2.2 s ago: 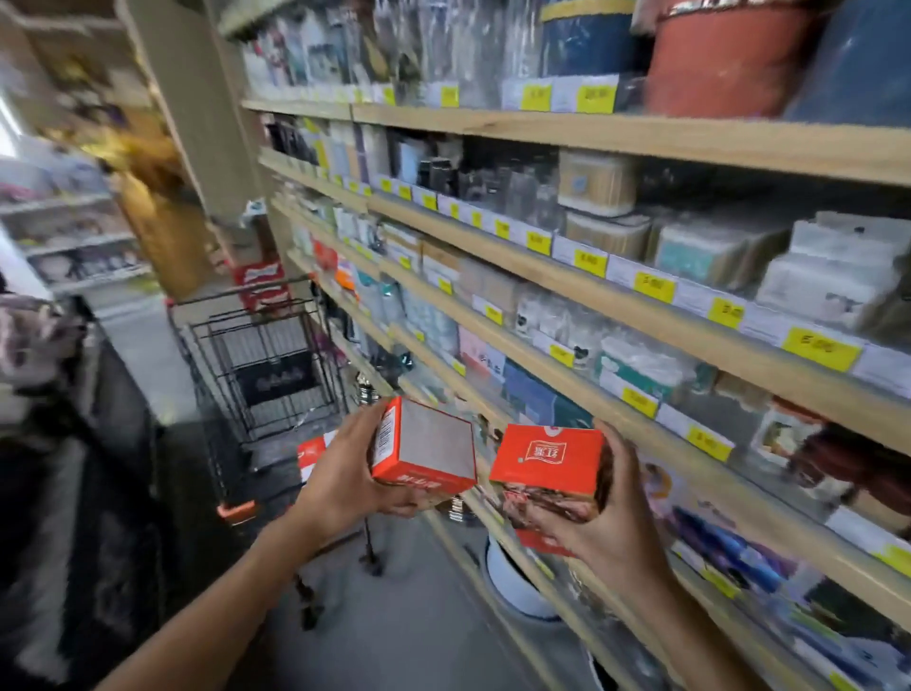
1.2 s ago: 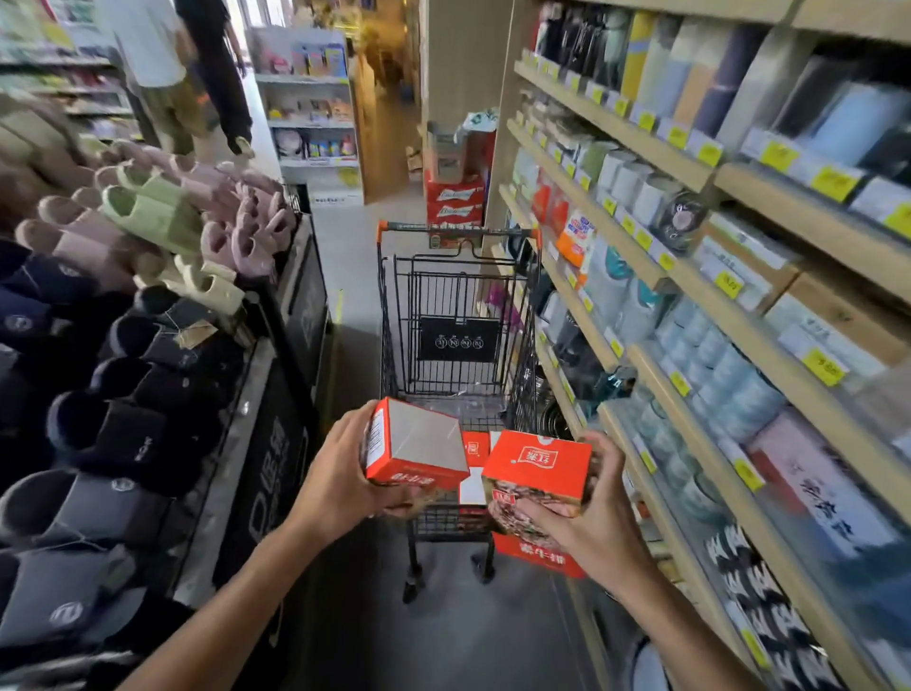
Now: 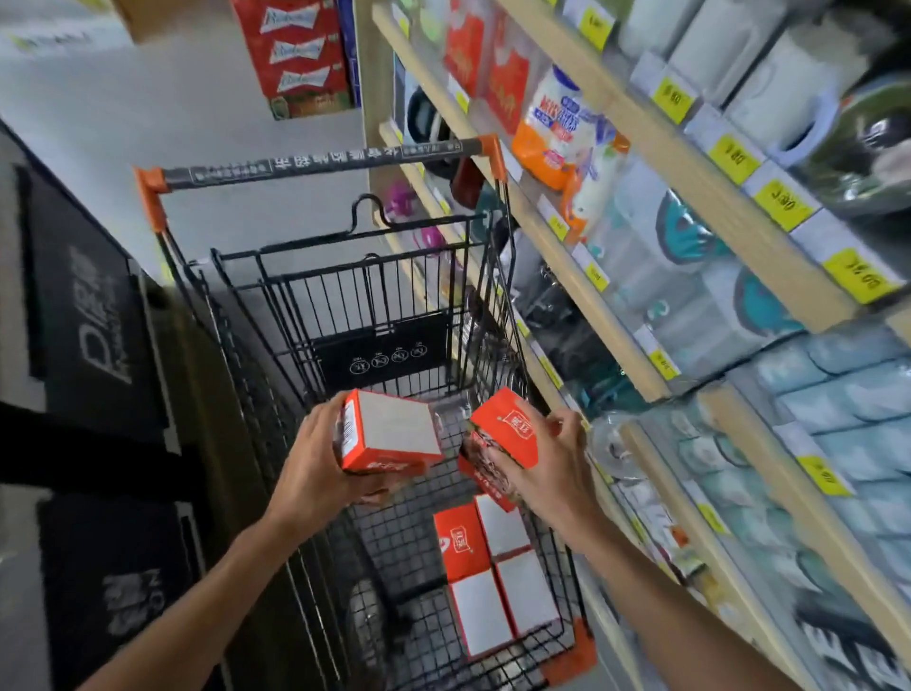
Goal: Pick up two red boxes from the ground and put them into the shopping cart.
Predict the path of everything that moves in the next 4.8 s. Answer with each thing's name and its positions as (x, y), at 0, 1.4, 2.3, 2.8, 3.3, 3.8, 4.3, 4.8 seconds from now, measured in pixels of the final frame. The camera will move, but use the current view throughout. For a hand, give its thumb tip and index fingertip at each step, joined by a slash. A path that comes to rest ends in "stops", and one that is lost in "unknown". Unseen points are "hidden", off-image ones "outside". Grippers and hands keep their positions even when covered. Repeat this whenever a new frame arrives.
red snack box: (390, 435) (399, 441) (451, 477) (451, 483) (451, 483) (451, 483) hidden hidden
red snack box: (505, 439) (478, 465) (486, 465) (486, 465) (486, 465) (486, 465) (486, 465) hidden
left hand: (397, 475)/(355, 390) (416, 476)/(371, 414) (474, 508)/(437, 487) (465, 447)/(452, 412) (588, 407)/(571, 310) outside unknown
right hand: (489, 448)/(521, 394) (481, 492)/(499, 453) (511, 503)/(525, 461) (527, 472)/(542, 423) (681, 431)/(670, 355) outside unknown

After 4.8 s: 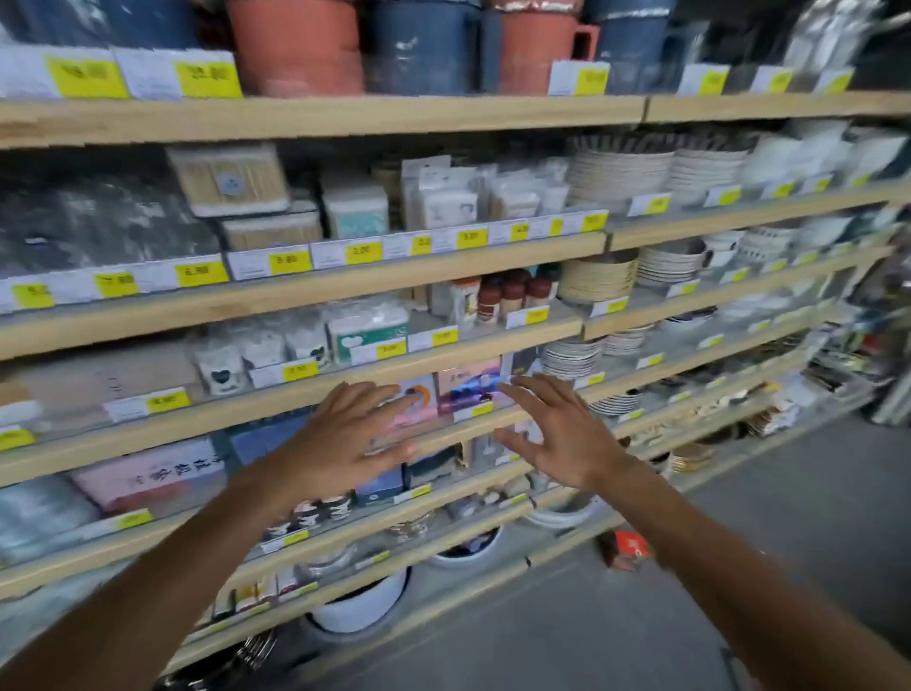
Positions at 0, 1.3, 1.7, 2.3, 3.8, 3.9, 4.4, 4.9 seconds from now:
red snack box: hidden (780, 683) (780, 683) (780, 683) outside outside outside outside
left hand: (417, 443)/(424, 392) (905, 467)/outside outside outside outside/(785, 686) outside/(791, 683) outside/(835, 673) outside/(838, 687)
right hand: (509, 429)/(508, 390) outside outside outside outside outside outside outside

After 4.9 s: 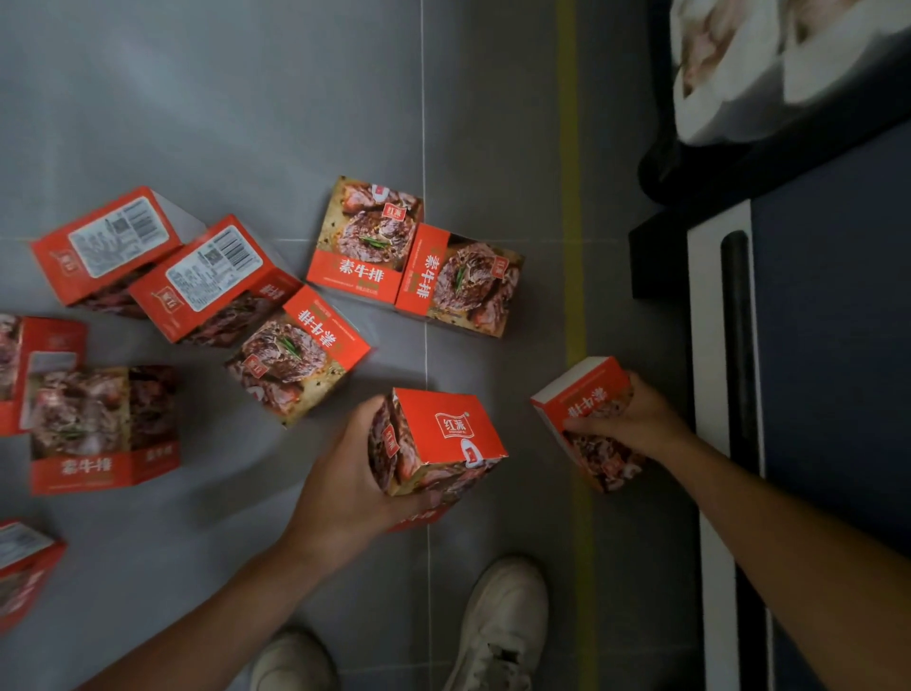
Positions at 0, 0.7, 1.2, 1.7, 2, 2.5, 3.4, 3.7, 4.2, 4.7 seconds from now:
red snack box: (433, 450) (380, 461) hidden hidden hidden hidden hidden hidden hidden hidden
red snack box: (592, 423) (569, 450) hidden hidden hidden hidden hidden hidden hidden hidden
left hand: (449, 498)/(402, 403) (395, 557)/(303, 369) unknown
right hand: (565, 437)/(605, 380) (558, 508)/(646, 384) unknown

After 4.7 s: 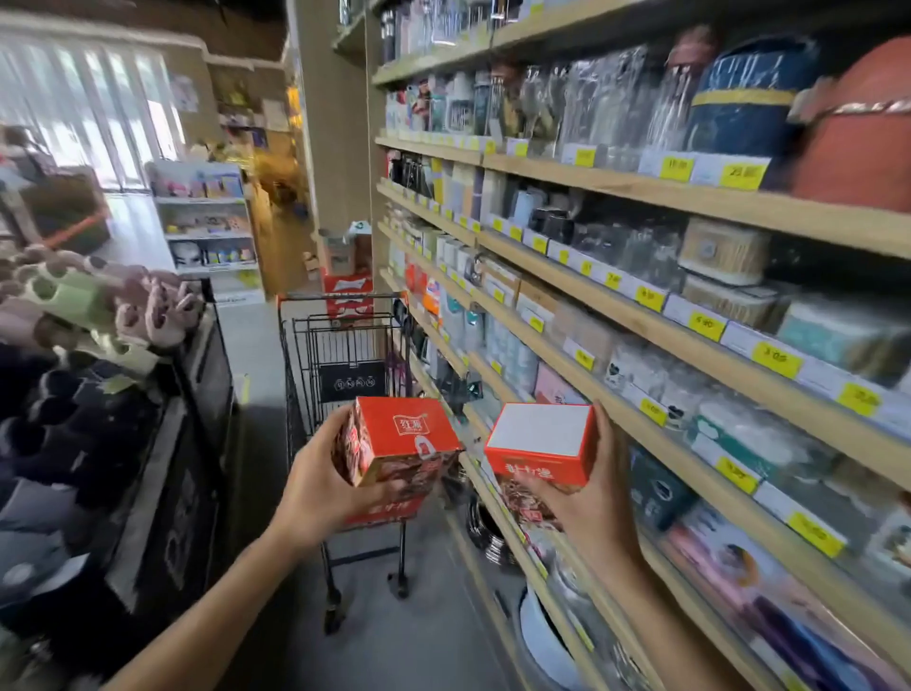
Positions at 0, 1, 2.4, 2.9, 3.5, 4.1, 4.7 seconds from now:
red snack box: (399, 453) (293, 344) (334, 359) (335, 383) (333, 382) (355, 394) (372, 413)
red snack box: (541, 454) (387, 347) (381, 365) (378, 396) (384, 411) stops
left hand: (406, 488)/(370, 406) (303, 363)/(273, 327) (341, 371)/(324, 356) (338, 396)/(325, 378) (339, 393)/(322, 380) (362, 401)/(342, 394) (379, 421)/(364, 418)
right hand: (515, 473)/(584, 394) (378, 359)/(397, 317) (372, 369)/(392, 359) (371, 396)/(386, 383) (373, 414)/(393, 400) (380, 388)/(393, 375) (382, 389)/(395, 375)

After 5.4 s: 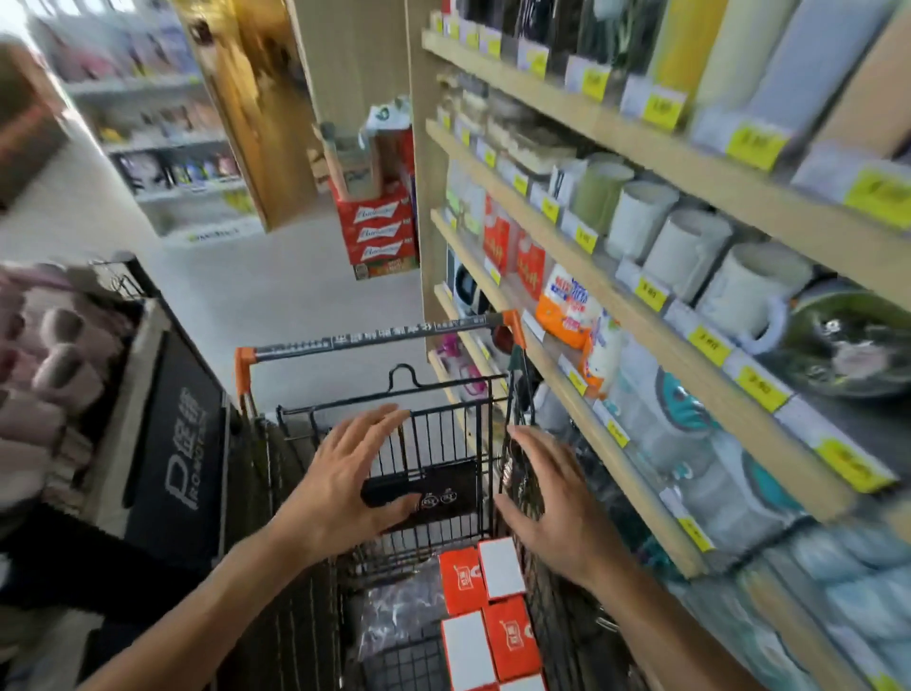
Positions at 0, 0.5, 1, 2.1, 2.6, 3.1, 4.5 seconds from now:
left hand: (418, 498)/(405, 403) (338, 565)/(373, 379) unknown
right hand: (498, 492)/(513, 422) (583, 558)/(619, 428) unknown

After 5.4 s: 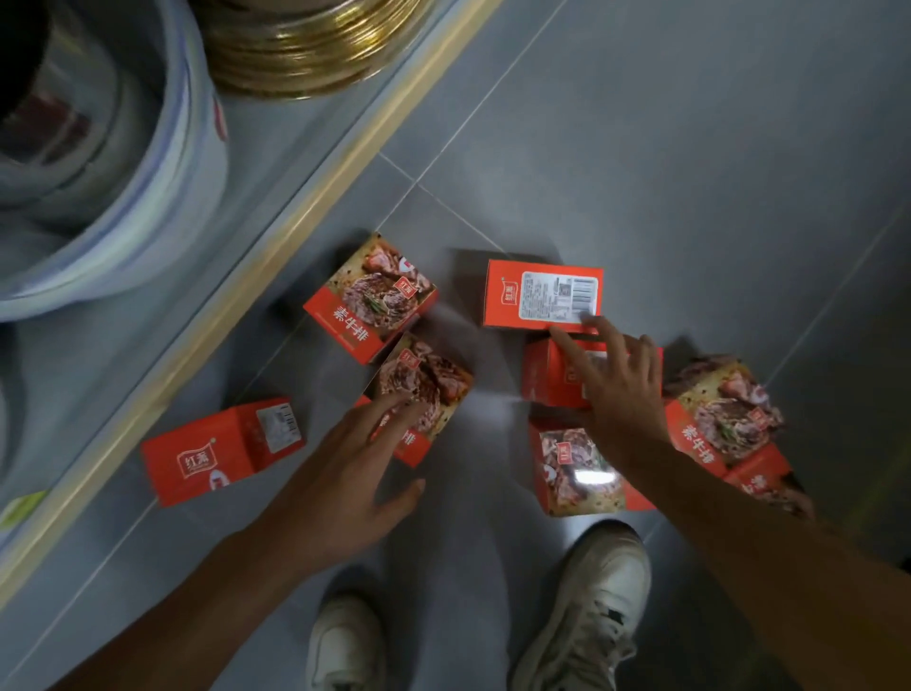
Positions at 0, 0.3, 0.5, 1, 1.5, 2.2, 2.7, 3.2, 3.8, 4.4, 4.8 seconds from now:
red snack box: (417, 396) (417, 396) (422, 396) (413, 402) (429, 435) (437, 429) hidden hidden hidden hidden hidden
red snack box: (576, 370) (592, 397) (607, 389) (600, 396) (654, 399) (720, 419) hidden hidden hidden hidden hidden
left hand: (424, 484)/(422, 405) (422, 470)/(404, 384) (440, 427)/(396, 361) (440, 424)/(416, 381) (455, 454)/(422, 406) (453, 491)/(415, 372) unknown
right hand: (570, 411)/(567, 329) (595, 439)/(630, 351) (599, 448)/(657, 340) (593, 454)/(649, 360) (640, 469)/(711, 361) (715, 530)/(829, 348) unknown

